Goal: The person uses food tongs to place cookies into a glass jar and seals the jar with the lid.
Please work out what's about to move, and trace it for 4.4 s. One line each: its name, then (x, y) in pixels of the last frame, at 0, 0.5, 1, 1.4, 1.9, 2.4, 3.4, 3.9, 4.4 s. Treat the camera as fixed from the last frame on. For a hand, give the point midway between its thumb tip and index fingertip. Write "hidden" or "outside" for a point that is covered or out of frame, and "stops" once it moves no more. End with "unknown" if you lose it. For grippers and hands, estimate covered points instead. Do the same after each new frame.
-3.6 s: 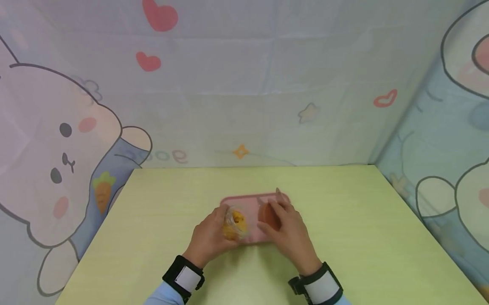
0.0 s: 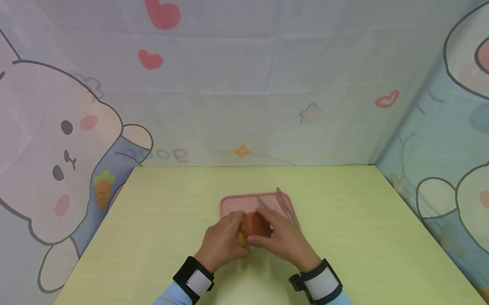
glass jar of cookies: (243, 235) (243, 235) (242, 235) (242, 235) (242, 234) (242, 235) (242, 230) (226, 216) (206, 208)
round brown jar lid: (257, 225) (257, 225) (257, 227) (257, 226) (255, 225) (256, 227) (254, 221) (234, 206) (209, 196)
left hand: (254, 227) (255, 228) (255, 227) (254, 227) (253, 227) (255, 228) (252, 224) (236, 205) (220, 199)
right hand: (258, 216) (259, 206) (259, 219) (258, 215) (259, 211) (256, 218) (260, 211) (275, 202) (288, 201)

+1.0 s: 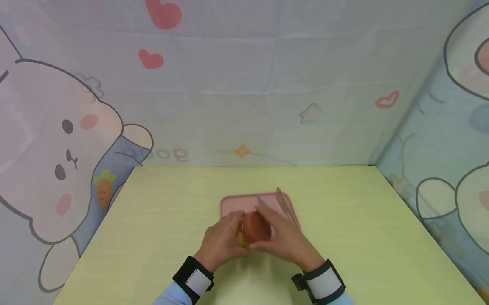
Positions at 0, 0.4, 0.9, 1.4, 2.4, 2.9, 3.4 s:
glass jar of cookies: (242, 235) (242, 235) (241, 234) (242, 235) (242, 230) (226, 215) (206, 207)
round brown jar lid: (257, 227) (257, 225) (255, 224) (256, 226) (254, 221) (235, 205) (210, 195)
left hand: (254, 227) (254, 227) (253, 227) (255, 228) (252, 224) (236, 205) (221, 199)
right hand: (259, 219) (258, 215) (259, 211) (256, 217) (260, 211) (275, 202) (288, 201)

